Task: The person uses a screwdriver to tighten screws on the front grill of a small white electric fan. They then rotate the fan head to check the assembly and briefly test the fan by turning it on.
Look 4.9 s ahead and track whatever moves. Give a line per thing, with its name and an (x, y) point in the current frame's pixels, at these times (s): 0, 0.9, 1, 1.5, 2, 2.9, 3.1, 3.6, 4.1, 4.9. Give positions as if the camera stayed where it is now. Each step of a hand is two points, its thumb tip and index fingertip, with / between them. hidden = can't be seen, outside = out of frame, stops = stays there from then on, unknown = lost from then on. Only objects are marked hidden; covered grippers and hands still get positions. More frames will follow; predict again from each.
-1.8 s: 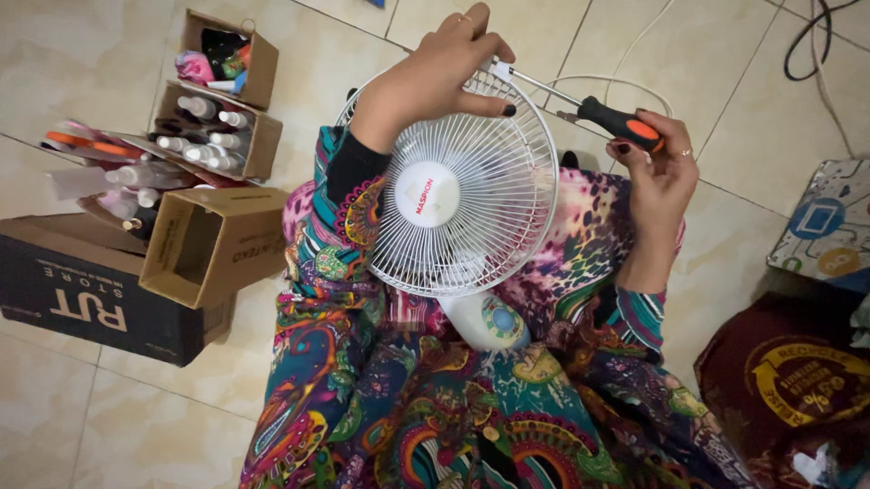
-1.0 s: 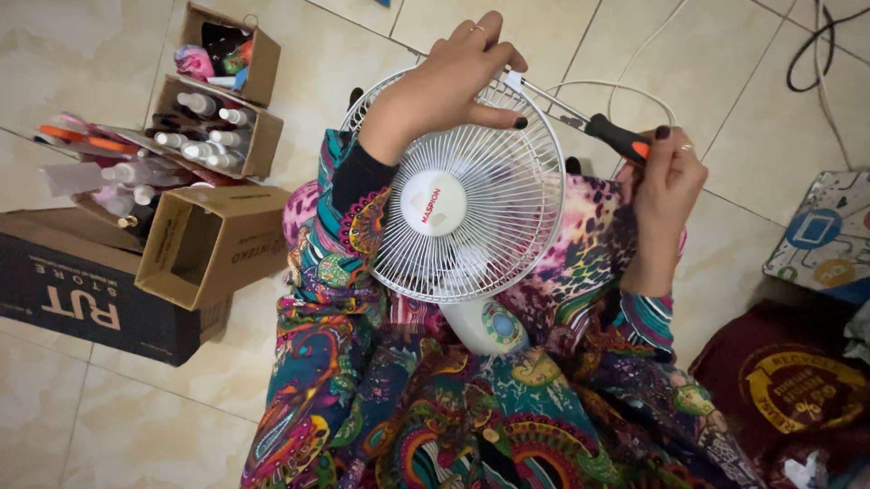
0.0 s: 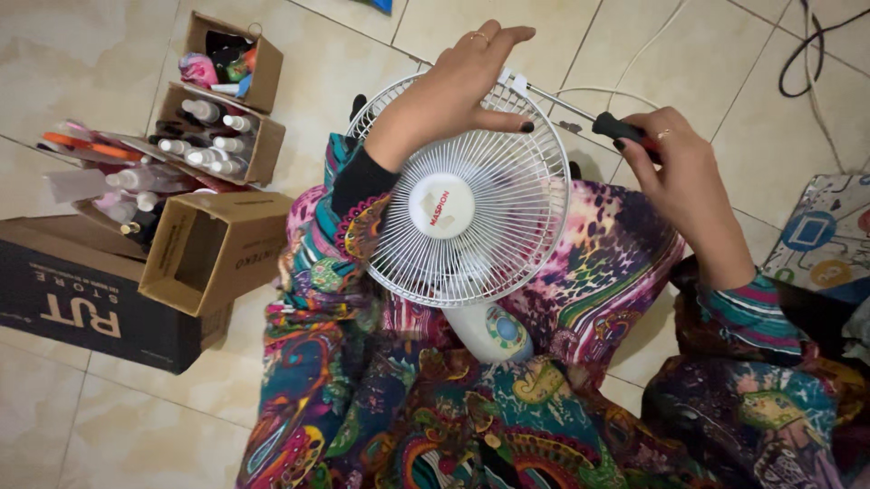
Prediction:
small white electric fan: (466, 224) (469, 239) stops
black and orange screwdriver: (604, 124) (619, 148) (620, 150) (615, 152) (615, 154) (616, 158) (618, 158) (614, 161) (615, 151) (608, 157)
white wire front fan grille: (451, 197) (454, 219) stops
white plastic fan rim ring: (458, 187) (462, 205) stops
left hand: (523, 128)/(529, 30) (539, 136)/(519, 75) (537, 133)/(517, 84) (537, 129)/(518, 85) (541, 131)/(521, 86) (545, 133)/(525, 89) (547, 136)/(525, 88) (543, 141)/(526, 91) (540, 139)/(544, 72) (537, 133)/(529, 90)
right hand: (624, 141)/(629, 124) (624, 182)/(652, 139) (631, 174)/(649, 143) (618, 192)/(635, 150) (620, 182)/(626, 149) (629, 159)/(629, 186) (619, 181)/(628, 155) (622, 153)/(615, 181) (607, 166)/(616, 141) (613, 158)/(602, 159)

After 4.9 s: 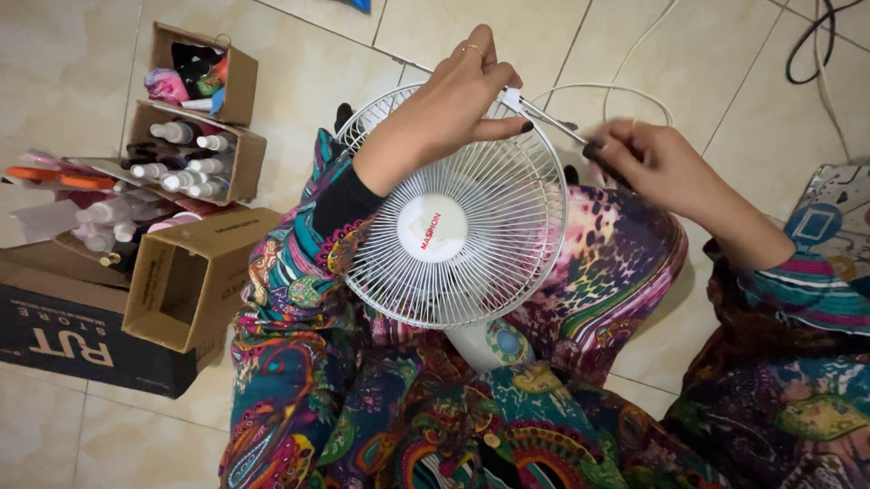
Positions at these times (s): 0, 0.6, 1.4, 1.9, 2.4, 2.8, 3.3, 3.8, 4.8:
small white electric fan: (458, 239) (459, 240) (460, 235) (461, 226) (465, 242) (502, 264) (553, 306) (559, 354) (453, 278)
black and orange screwdriver: (593, 149) (601, 144) (605, 134) (594, 128) (596, 158) (649, 243) (706, 323) (714, 378) (568, 233)
white wire front fan grille: (442, 219) (443, 220) (445, 213) (444, 203) (445, 233) (494, 283) (541, 342) (540, 407) (427, 295)
white plastic fan rim ring: (450, 205) (451, 206) (452, 201) (451, 192) (454, 211) (501, 238) (555, 291) (554, 364) (433, 258)
left hand: (521, 126)/(511, 84) (526, 135)/(516, 81) (526, 123)/(523, 35) (517, 109)/(482, 60) (519, 149)/(487, 80) (579, 234)/(561, 134) (661, 358)/(674, 293) (687, 454)/(605, 445) (465, 217)/(426, 157)
right hand: (597, 149)/(587, 151) (611, 137)/(605, 166) (609, 119)/(588, 153) (593, 137)/(569, 124) (601, 171)/(606, 140) (645, 265)/(668, 227) (722, 333)/(712, 308) (709, 381)/(723, 359) (572, 244)/(568, 224)

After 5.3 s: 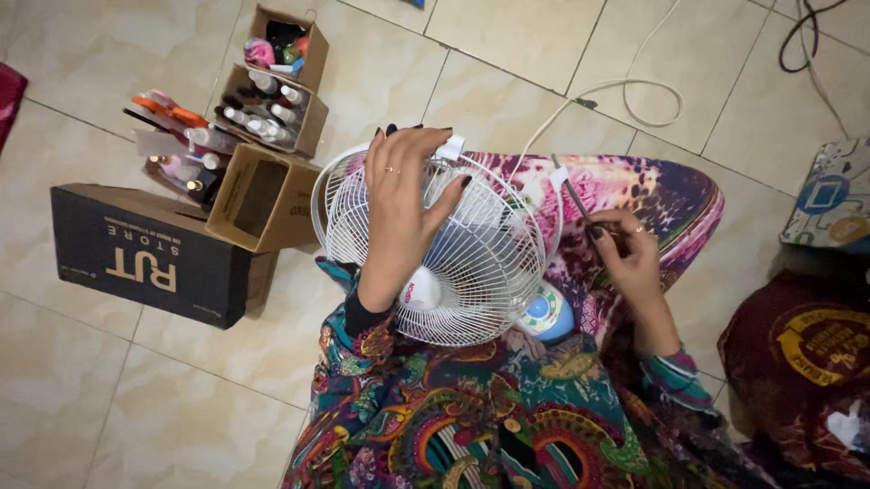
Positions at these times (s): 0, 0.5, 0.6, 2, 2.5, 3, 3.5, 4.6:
small white electric fan: (449, 251) (443, 255) (445, 255) (472, 226) stops
black and orange screwdriver: (589, 221) (589, 249) (586, 250) (618, 161) (598, 152) (594, 145) (588, 142) (605, 157)
white wire front fan grille: (424, 269) (423, 271) (424, 272) (450, 224) stops
white plastic fan rim ring: (435, 234) (433, 236) (434, 237) (463, 193) stops
left hand: (460, 178)/(442, 135) (457, 171)/(450, 153) (459, 170)/(451, 152) (492, 102)/(492, 83) (493, 102)/(494, 83) (493, 101)/(494, 84) (494, 103)/(496, 88) (499, 105)/(499, 92)
right hand: (598, 233)/(595, 221) (589, 262)/(594, 251) (587, 259)/(593, 249) (626, 170)/(621, 152) (603, 155)/(597, 139) (599, 158)/(596, 139) (593, 158)/(589, 135) (607, 174)/(617, 146)

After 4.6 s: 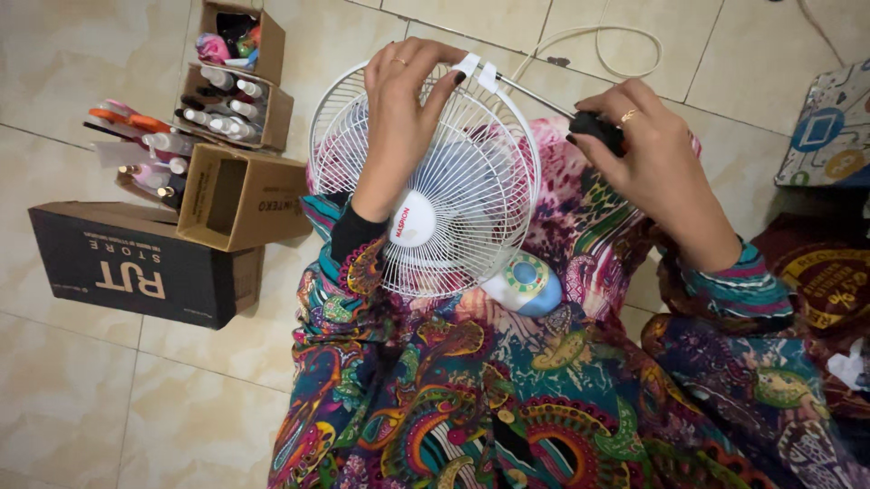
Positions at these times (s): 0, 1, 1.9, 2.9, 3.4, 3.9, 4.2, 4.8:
black and orange screwdriver: (574, 120) (576, 121) (573, 114) (576, 124) (581, 124) (587, 132) (582, 128) (590, 140)
right hand: (577, 137)/(585, 106) (581, 149)/(600, 108) (589, 130)/(593, 107) (580, 140)/(601, 110) (590, 151)/(590, 116) (602, 123)/(587, 142) (593, 149)/(590, 122) (605, 121)/(582, 150)

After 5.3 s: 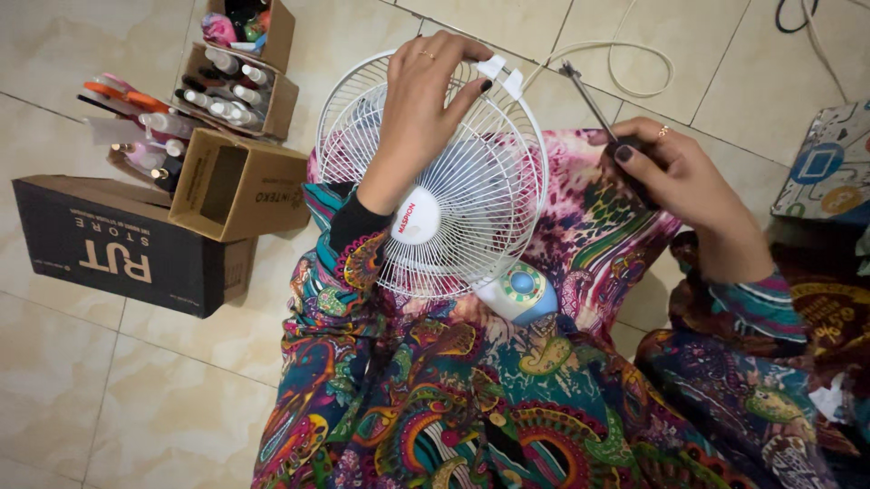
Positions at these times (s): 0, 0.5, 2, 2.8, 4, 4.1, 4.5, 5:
small white electric fan: (444, 197) (446, 194) (471, 158) (452, 199) (452, 195) (452, 194) (457, 184) (464, 180)
black and orange screwdriver: (610, 136) (576, 221) hidden hidden hidden hidden hidden hidden
white wire front fan grille: (421, 200) (424, 196) (434, 234) (433, 187) (447, 183) (445, 182) (454, 165) (462, 161)
white plastic fan rim ring: (432, 163) (434, 161) (429, 212) (429, 212) (429, 212) (429, 212) (431, 213) (421, 212)
left hand: (485, 81)/(482, 55) (486, 72)/(489, 47) (350, 246)/(321, 221) (332, 201)/(316, 177) (355, 210)/(325, 167) (362, 211)/(327, 169) (339, 198)/(321, 164) (334, 237)/(334, 216)
right hand: (616, 154)/(598, 141) (571, 212)/(579, 203) (558, 138)/(579, 95) (585, 177)/(537, 150) (547, 186)/(571, 135) (541, 181)/(567, 129) (548, 159)/(557, 117) (555, 153)/(559, 111)

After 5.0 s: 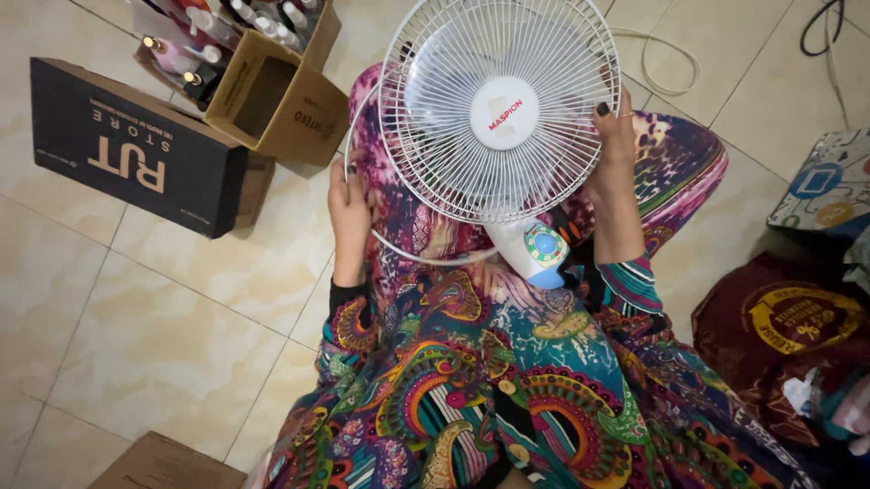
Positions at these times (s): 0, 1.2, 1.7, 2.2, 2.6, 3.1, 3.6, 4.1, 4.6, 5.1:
small white electric fan: (500, 129) (496, 120) (499, 157) (471, 165) (472, 170) (472, 166) (473, 171) (462, 160) stops
white wire front fan grille: (502, 109) (489, 99) (511, 161) (477, 168) (475, 169) (474, 166) (471, 178) (460, 175) (460, 172) (459, 180)
white plastic fan rim ring: (455, 152) (492, 94) (493, 144) (465, 153) (465, 155) (464, 152) (465, 160) (459, 148) (459, 143) (458, 153)
left hand: (357, 170)/(359, 150) (374, 103)/(373, 78) (374, 195)/(368, 161) (348, 213)/(348, 177) (345, 196)/(343, 163) (344, 179)/(343, 156) (340, 158)/(344, 138) (368, 92)/(384, 58) (376, 75)/(382, 68) (382, 123)/(395, 53)
right hand: (601, 108)/(607, 70) (591, 103)/(613, 71) (632, 133)/(619, 89) (586, 141)/(597, 98) (600, 145)/(603, 107) (597, 121)/(590, 91) (586, 100)/(584, 102) (570, 100)/(564, 64) (561, 65)/(553, 70) (562, 147)/(560, 101)

